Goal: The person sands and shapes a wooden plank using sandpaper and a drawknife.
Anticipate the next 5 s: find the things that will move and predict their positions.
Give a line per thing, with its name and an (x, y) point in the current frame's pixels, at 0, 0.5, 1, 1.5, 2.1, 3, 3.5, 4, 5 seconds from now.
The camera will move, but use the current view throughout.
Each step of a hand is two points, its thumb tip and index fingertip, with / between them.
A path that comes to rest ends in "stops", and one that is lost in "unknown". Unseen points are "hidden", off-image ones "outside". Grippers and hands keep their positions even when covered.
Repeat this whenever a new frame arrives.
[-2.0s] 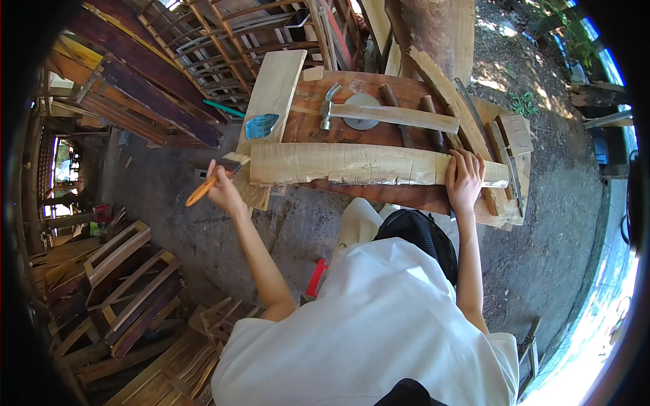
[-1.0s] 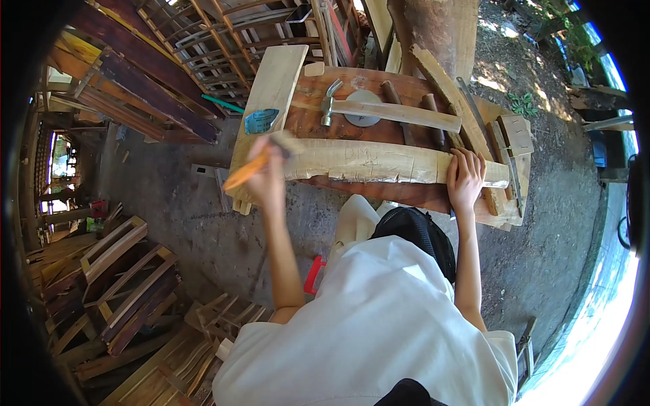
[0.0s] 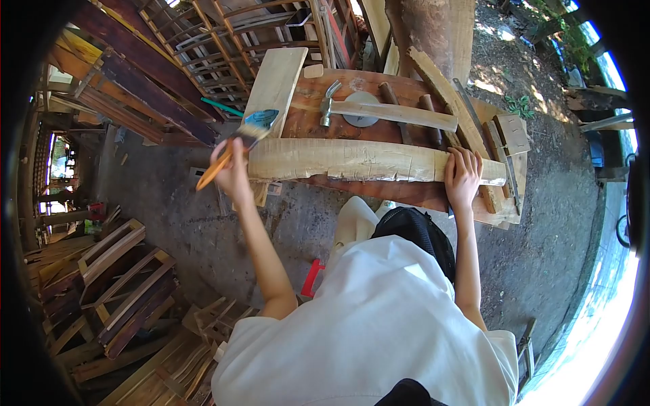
orange-handled paintbrush: (231, 152) (280, 99) (289, 104) stops
wide pale cracked plank: (374, 161) (385, 162) (389, 161) (383, 161) (371, 159) (209, 221) (197, 217) (207, 220) (213, 247)
wooden-handled carving knife: (396, 109) (396, 109) (396, 109) (396, 109) (396, 109) (396, 109) (410, 144) (416, 158) (447, 181)
claw hammer: (381, 113) (381, 113) (381, 113) (381, 113) (381, 113) (381, 113) (384, 93) (435, 113) (435, 113)
left hand: (236, 141)/(226, 140) (274, 94)/(281, 101) (279, 141)/(289, 161) (280, 168)/(297, 173) (234, 166)/(248, 158) (81, 282)/(76, 252) (75, 284)/(65, 253) (68, 274)/(61, 259) (80, 289)/(83, 284)
right hand: (453, 156)/(452, 149) (454, 157)/(454, 151) (458, 157)/(458, 150) (503, 180)/(503, 170) (495, 189)/(497, 181) (400, 132)/(409, 124) (388, 109)/(403, 100) (393, 135)/(406, 127) (429, 168)/(442, 174)

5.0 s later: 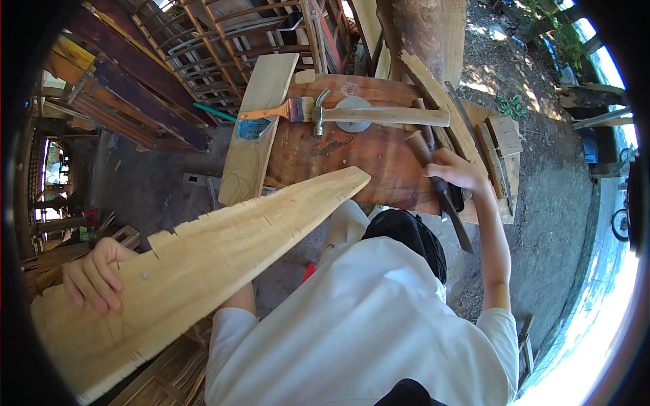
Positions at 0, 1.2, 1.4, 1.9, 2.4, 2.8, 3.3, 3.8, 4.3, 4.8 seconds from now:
wide pale cracked plank: (208, 259) (279, 103) (365, 97) (445, 63) (208, 100) (227, 183) (308, 254) (327, 257) (329, 263) (337, 243)
wooden-handled carving knife: (439, 188) (522, 296) (528, 188) (556, 61) (317, 12) (479, 97) (499, 163) (426, 228) (406, 236) (414, 217)
left hand: (81, 304)/(83, 299) (75, 200)/(80, 168) (158, 170)/(167, 139) (338, 167)/(364, 163) (141, 107)/(152, 13) (73, 302)/(59, 165) outside/(168, 403) (167, 392)/(165, 371) (167, 390)/(166, 373) (162, 380)/(162, 364)
right hand: (421, 173)/(434, 178) (475, 156)/(463, 146) (564, 140)/(552, 135) unknown

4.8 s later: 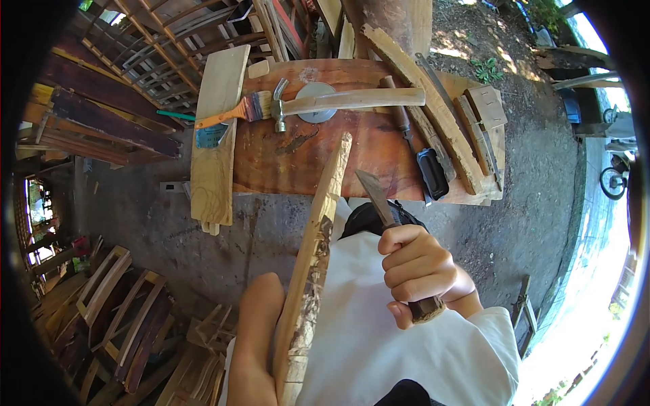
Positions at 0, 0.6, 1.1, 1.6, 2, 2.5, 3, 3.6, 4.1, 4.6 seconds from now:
wide pale cracked plank: (310, 269) (331, 297) stops
wooden-handled carving knife: (393, 228) (371, 226) (400, 239) (393, 242) (400, 253) (377, 215) (379, 204) (380, 214) stops
right hand: (386, 297)/(413, 291) (366, 301)/(385, 295) (398, 304)/(416, 300) (392, 309)/(414, 304) (396, 336)/(417, 316) (364, 267)/(390, 270) (370, 246)/(394, 250) (375, 269)/(400, 267) (379, 264)/(404, 265) (387, 267)/(408, 269)

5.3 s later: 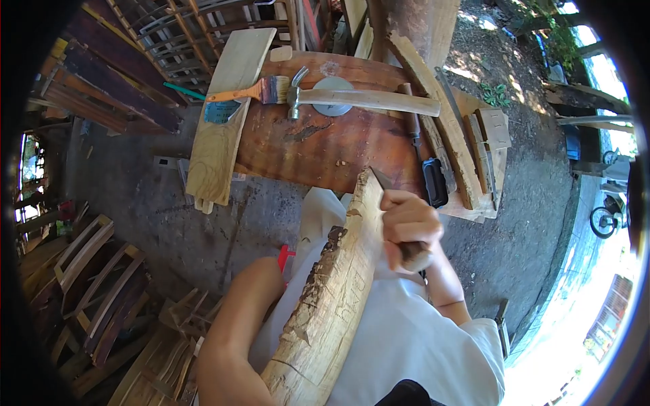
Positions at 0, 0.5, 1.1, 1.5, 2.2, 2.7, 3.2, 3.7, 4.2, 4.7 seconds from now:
wide pale cracked plank: (335, 287) (239, 310) (180, 282) (229, 246) (255, 226) (259, 205) (278, 192) (274, 184) stops
wooden-handled carving knife: (391, 198) (409, 209) (386, 206) (377, 208) (338, 211) (317, 222) (317, 218) (325, 213) stops
left hand: outside outside (147, 285)/(143, 283) (211, 253)/(212, 261) (238, 229)/(236, 236) (245, 201)/(248, 208) (264, 179)/(266, 184) (265, 171)/(266, 176) (267, 173)/(253, 164) (265, 184)/(253, 175)
right hand: (386, 236)/(404, 242) (413, 230)/(423, 238) (386, 221)/(399, 228) (368, 224)/(389, 228) (335, 202)/(341, 214) (310, 221)/(311, 230) (304, 218)/(306, 224) (310, 214)/(311, 221) stops

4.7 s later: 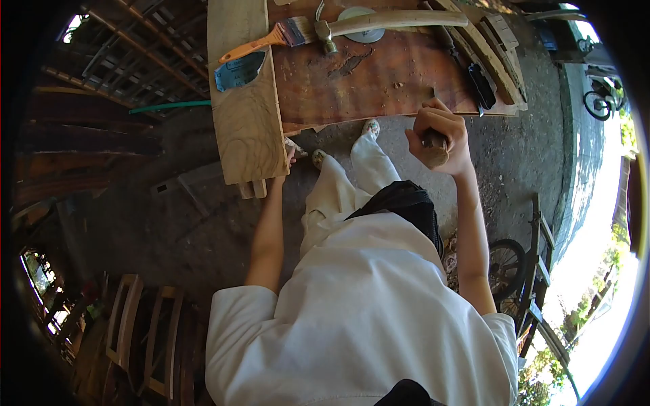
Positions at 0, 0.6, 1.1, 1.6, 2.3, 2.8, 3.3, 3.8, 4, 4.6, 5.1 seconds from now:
wooden-handled carving knife: (435, 127) (495, 100) (573, 163) (570, 182) (582, 177) (582, 182) (564, 191) (541, 217) (524, 181) (514, 168) (515, 172)
narrow yellow curved plank with tenon: (483, 49) (483, 49) (483, 49) (432, 32) (562, 29) (598, 130) (451, 222) (435, 224) (427, 217) (417, 223) (409, 221)
left hand: (294, 149)/(274, 146) (302, 198)/(301, 203) outside outside unknown
right hand: (413, 134)/(425, 137) (479, 85)/(487, 95) (582, 168)/(575, 177) (579, 186)/(573, 196) (592, 184)/(586, 194) (593, 200)/(584, 202) (564, 261)/(562, 240) (538, 294)/(548, 271) (526, 264)/(539, 252) (513, 236)/(526, 240) (513, 231)/(524, 234)

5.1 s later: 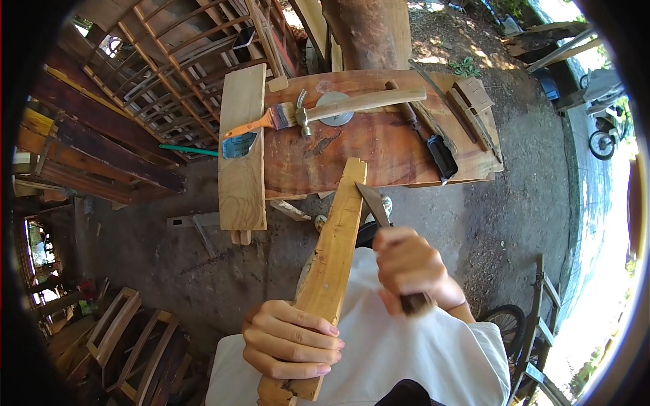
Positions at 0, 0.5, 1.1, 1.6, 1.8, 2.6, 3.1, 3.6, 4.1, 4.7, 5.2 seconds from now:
wooden-handled carving knife: (388, 231) (392, 232) (393, 227) (366, 223) (371, 248) (373, 248) (368, 220) (365, 235) (379, 243) (376, 247) (370, 211)
narrow yellow curved plank with tenon: (327, 271) (326, 271) (320, 273) (310, 275) (306, 274) (299, 256) (300, 259) (301, 260) (309, 261) stops
left hand: (325, 367)/(323, 363) (325, 366)/(323, 361) (311, 362)/(310, 358) (289, 363)/(290, 357) (286, 362)/(286, 355) (269, 348)/(256, 345) (267, 347)/(265, 346) (274, 346)/(267, 345) (292, 353)/(289, 350) (301, 349)/(296, 345) (302, 346)/(297, 342)
right hand: (382, 280)/(404, 285) (383, 273)/(405, 279) (389, 275)/(408, 278) (359, 271)/(375, 277) (365, 288)/(381, 298) (356, 293)/(376, 299) (354, 267)/(375, 276) (350, 285)/(372, 292) (361, 291)/(387, 296) (357, 290)/(384, 296) (350, 264)/(378, 271)

